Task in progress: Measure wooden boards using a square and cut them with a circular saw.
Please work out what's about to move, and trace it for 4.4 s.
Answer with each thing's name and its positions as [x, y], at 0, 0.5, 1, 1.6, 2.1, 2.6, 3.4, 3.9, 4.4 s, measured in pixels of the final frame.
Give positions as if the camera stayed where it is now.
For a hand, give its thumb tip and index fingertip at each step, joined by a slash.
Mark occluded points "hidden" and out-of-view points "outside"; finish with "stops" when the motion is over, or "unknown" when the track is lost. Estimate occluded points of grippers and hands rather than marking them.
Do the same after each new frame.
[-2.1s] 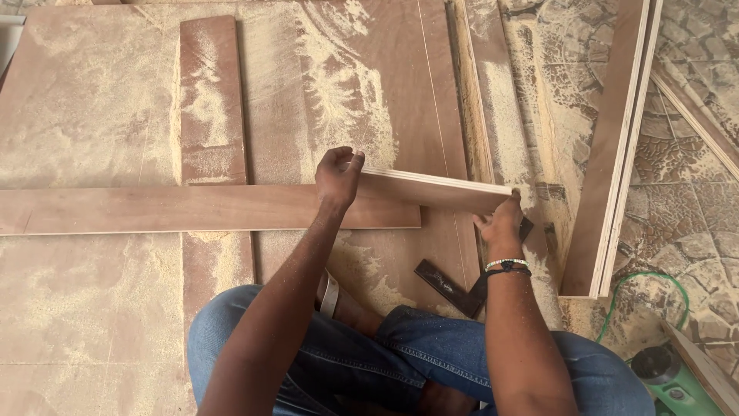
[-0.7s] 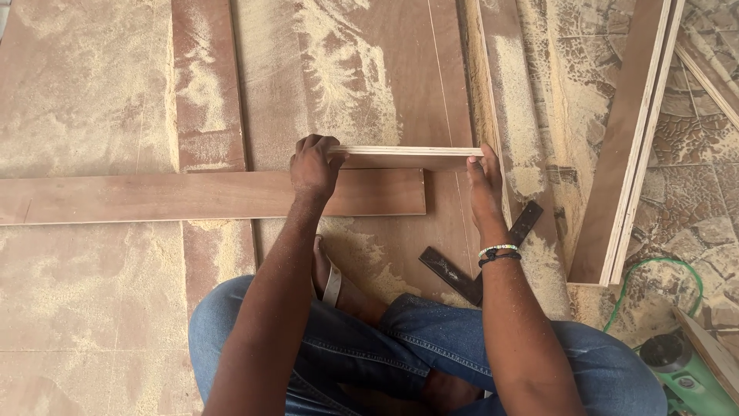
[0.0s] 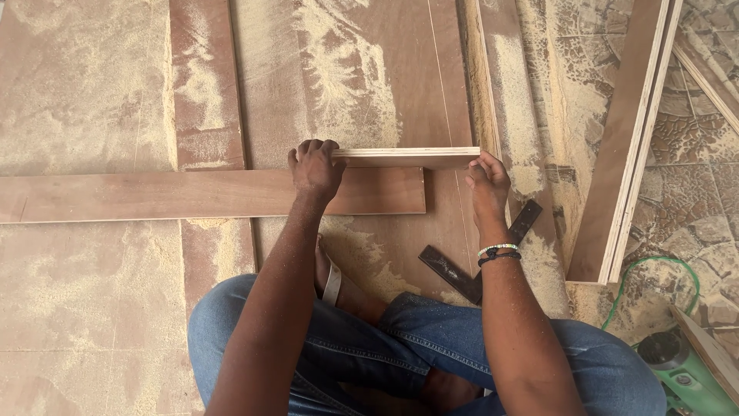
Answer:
clear plastic water bottle: hidden hidden hidden outside [397, 23] [439, 286] [426, 286] [436, 283] [427, 283]
teal bottle cap: hidden hidden hidden outside outside [466, 247] [487, 298] [487, 301] [544, 282]
left hand: [347, 163]/[332, 148] [346, 162]/[331, 147] [416, 123]/[407, 113] [382, 93]/[361, 78] [426, 118]/[333, 34] [455, 328]/[424, 243] [433, 315]/[423, 254] [441, 306]/[426, 250] [435, 316]/[414, 257]
right hand: [474, 162]/[479, 153] [471, 165]/[478, 156] [455, 170]/[457, 109] outside [396, 31]/outside [458, 327]/[463, 239] [477, 300]/[493, 289] [513, 320]/[494, 309] [553, 267]/[533, 277]

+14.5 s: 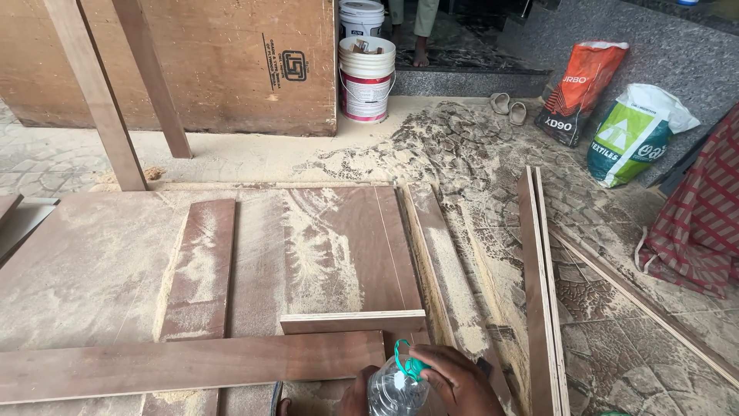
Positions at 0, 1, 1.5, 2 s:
clear plastic water bottle: [397, 389] [395, 392] [393, 391] [416, 405]
teal bottle cap: [416, 367] [419, 369] [415, 362] [445, 386]
left hand: [384, 391]/[374, 367] [389, 399]/[377, 369] outside/[380, 372] outside/[395, 389]
right hand: [422, 372]/[413, 349] [424, 375]/[417, 354] [410, 367]/[410, 349] [437, 378]/[432, 364]

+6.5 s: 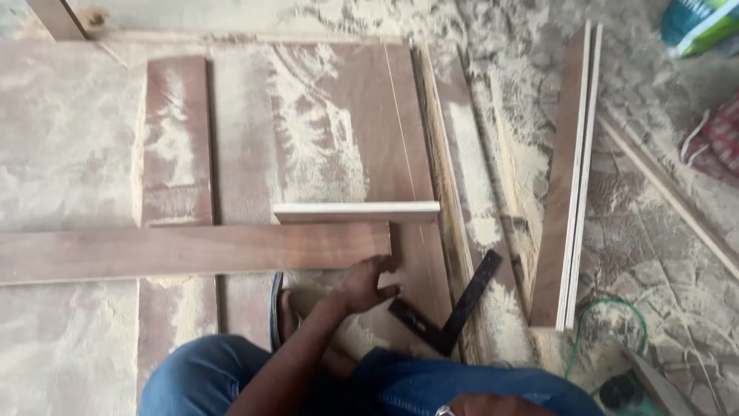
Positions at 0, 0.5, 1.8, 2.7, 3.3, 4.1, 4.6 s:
short plywood board stack: [357, 213] [357, 213] [361, 226] [342, 241] [347, 250] [355, 250] [494, 224]
long plywood board stack: [194, 251] [194, 251] [194, 251] [194, 251] [194, 251] [194, 251] [272, 269]
left hand: [400, 290]/[396, 262] [382, 266]/[375, 239] [337, 275]/[336, 223] [336, 282]/[345, 219] [339, 280]/[336, 223] [354, 270]/[370, 226] [351, 280]/[344, 232]
right hand: [450, 402]/[426, 392] outside [420, 243]/[440, 229] [406, 253]/[422, 229] [404, 249]/[416, 235] [386, 285]/[390, 230] [467, 237]/[498, 241]

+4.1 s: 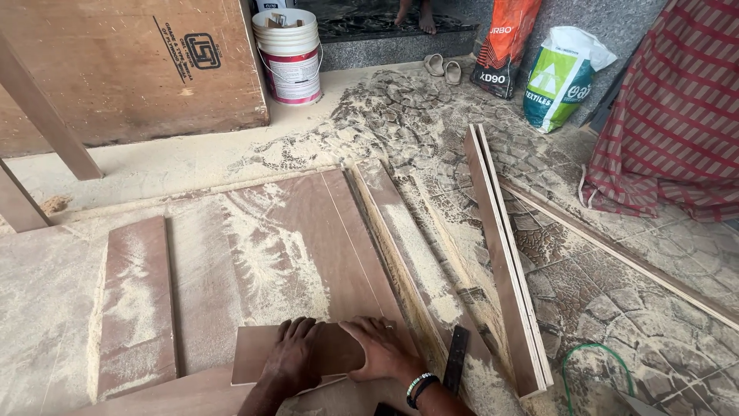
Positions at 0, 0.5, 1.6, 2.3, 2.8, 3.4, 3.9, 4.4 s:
short plywood board stack: [306, 351] [437, 287] [455, 298] stops
left hand: [314, 376]/[322, 322] [315, 390]/[299, 338] [318, 393]/[299, 351] [312, 380]/[291, 357] [313, 375]/[298, 356] [314, 371]/[296, 362] [311, 378]/[295, 367] [314, 374]/[302, 367]
right hand: [352, 383]/[344, 321] [421, 308]/[451, 303] [355, 364]/[365, 352] [348, 364]/[366, 342] [350, 356]/[361, 327] [332, 370]/[326, 336] [328, 370]/[333, 348] [329, 367]/[332, 345]

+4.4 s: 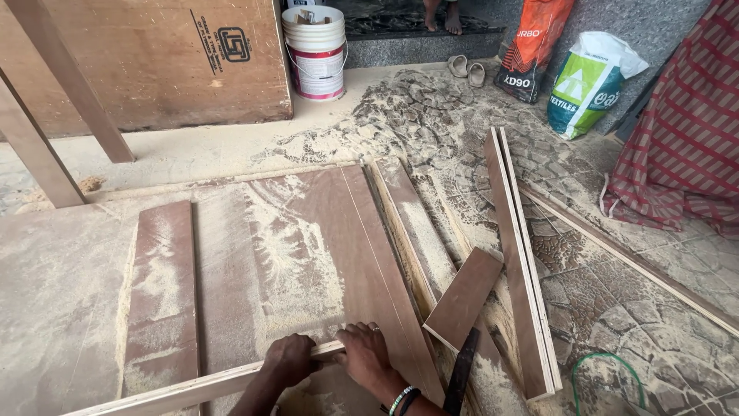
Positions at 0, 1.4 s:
long plywood board stack: [199, 389] [162, 396]

